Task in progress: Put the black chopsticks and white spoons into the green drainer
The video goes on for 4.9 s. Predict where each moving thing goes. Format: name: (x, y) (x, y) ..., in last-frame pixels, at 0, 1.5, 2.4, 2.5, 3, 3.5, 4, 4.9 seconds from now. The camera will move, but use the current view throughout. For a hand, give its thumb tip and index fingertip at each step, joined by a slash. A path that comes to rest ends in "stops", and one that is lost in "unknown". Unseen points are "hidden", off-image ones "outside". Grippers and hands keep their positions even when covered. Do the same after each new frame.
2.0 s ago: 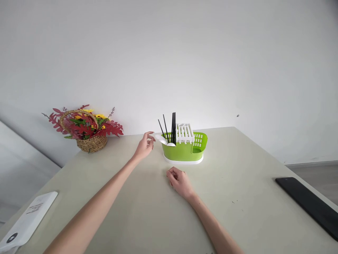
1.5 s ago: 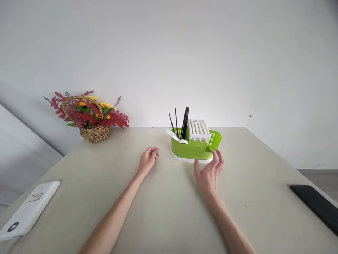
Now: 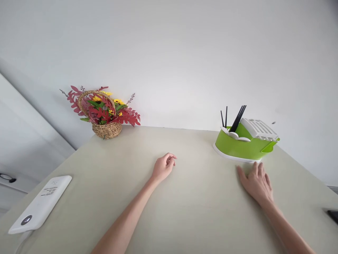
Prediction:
left hand: (174, 159)/(177, 161) (183, 167)/(180, 155) (184, 171)/(180, 159) stops
right hand: (239, 166)/(256, 161) (230, 172)/(232, 164) unknown

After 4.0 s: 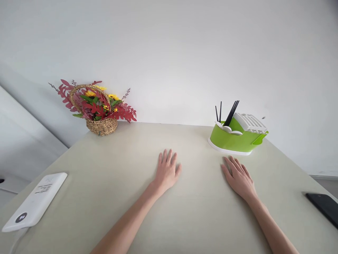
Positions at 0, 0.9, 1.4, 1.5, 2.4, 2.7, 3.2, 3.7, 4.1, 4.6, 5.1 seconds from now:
green drainer with white rack: (237, 137) (237, 137) (237, 137) (237, 137) (237, 137) (233, 139) (207, 146) (202, 153) stops
bunch of black chopsticks: (231, 115) (231, 115) (231, 115) (231, 115) (231, 115) (231, 115) (231, 115) (231, 115) (177, 130) (141, 116) (98, 188)
right hand: (224, 166)/(225, 159) (226, 165)/(241, 154) (228, 164)/(243, 154) (230, 164)/(244, 154) (243, 154)/(254, 142) (234, 158)/(245, 144) (214, 167)/(218, 153) (208, 176)/(211, 158) (209, 175)/(211, 158) (209, 177)/(211, 159) (209, 178)/(211, 160)

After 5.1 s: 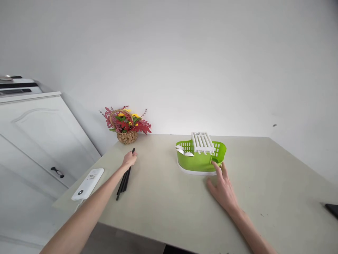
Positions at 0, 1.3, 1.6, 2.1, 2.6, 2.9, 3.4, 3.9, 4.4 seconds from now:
bunch of white spoons: (183, 152) (183, 152) (189, 153) (192, 150) (179, 134) (158, 133) (145, 173) (145, 182) (149, 181)
left hand: (139, 151)/(139, 153) (178, 144)/(179, 145) (195, 157)/(190, 154) (194, 156)/(187, 150) (178, 123)/(175, 128) (153, 123)/(155, 133) (153, 163)/(145, 167) (154, 172)/(146, 174) (157, 168)/(149, 170)
right hand: (210, 179)/(211, 163) (211, 180)/(212, 164) (212, 179)/(212, 163) (212, 178)/(212, 162) (212, 179)/(214, 163) (212, 179)/(215, 163) (212, 180)/(216, 164) stops

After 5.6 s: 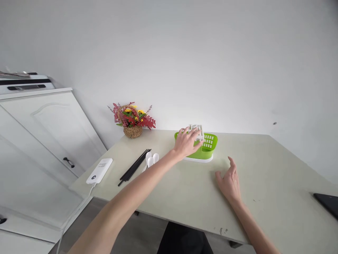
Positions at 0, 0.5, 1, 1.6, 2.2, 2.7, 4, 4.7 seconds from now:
green drainer with white rack: (198, 146) (159, 137) (157, 138) stops
left hand: (204, 141)/(201, 132) (156, 130)/(156, 124) (152, 131)/(153, 125) (176, 180)/(175, 191) (170, 190)/(169, 204) (171, 190)/(170, 204) (133, 174)/(131, 167) (132, 170)/(134, 164)
right hand: (218, 172)/(229, 158) (217, 171)/(226, 160) (217, 172)/(222, 161) (216, 181)/(218, 170) (214, 190)/(215, 179) stops

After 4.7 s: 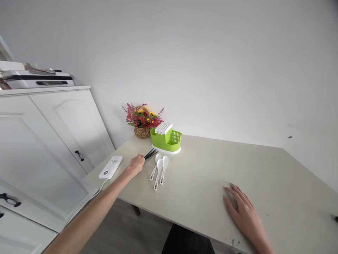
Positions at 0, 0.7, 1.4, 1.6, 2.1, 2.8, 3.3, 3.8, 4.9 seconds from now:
bunch of black chopsticks: (145, 158) (142, 156) (139, 154) (152, 151) (191, 151) (196, 155) (193, 155) (203, 156) (203, 156)

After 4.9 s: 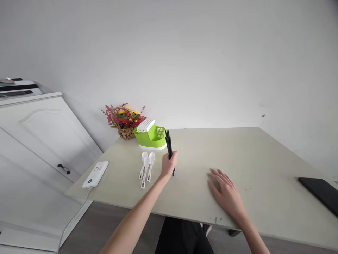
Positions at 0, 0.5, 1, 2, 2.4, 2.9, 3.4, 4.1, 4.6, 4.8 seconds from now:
bunch of black chopsticks: (170, 150) (183, 157) (183, 161) (179, 172) stops
bunch of white spoons: (146, 168) (146, 168) (146, 168) (146, 164) (145, 163) (190, 162) (206, 167) (210, 169) (205, 173) (205, 173)
left hand: (178, 151)/(171, 161) (184, 161)/(181, 166) (178, 174)/(181, 166) (149, 168)/(142, 170) (144, 167)/(143, 168) (187, 168)/(186, 170) (198, 178)/(201, 173) (207, 177)/(203, 175) (190, 159)/(183, 153) (162, 135)/(156, 130)
right hand: (211, 182)/(207, 175) (209, 182)/(206, 174) (209, 182)/(206, 174) (210, 183)/(207, 175) (210, 183)/(207, 175) (211, 183)/(208, 175) (213, 180)/(211, 172) (220, 179)/(220, 170) stops

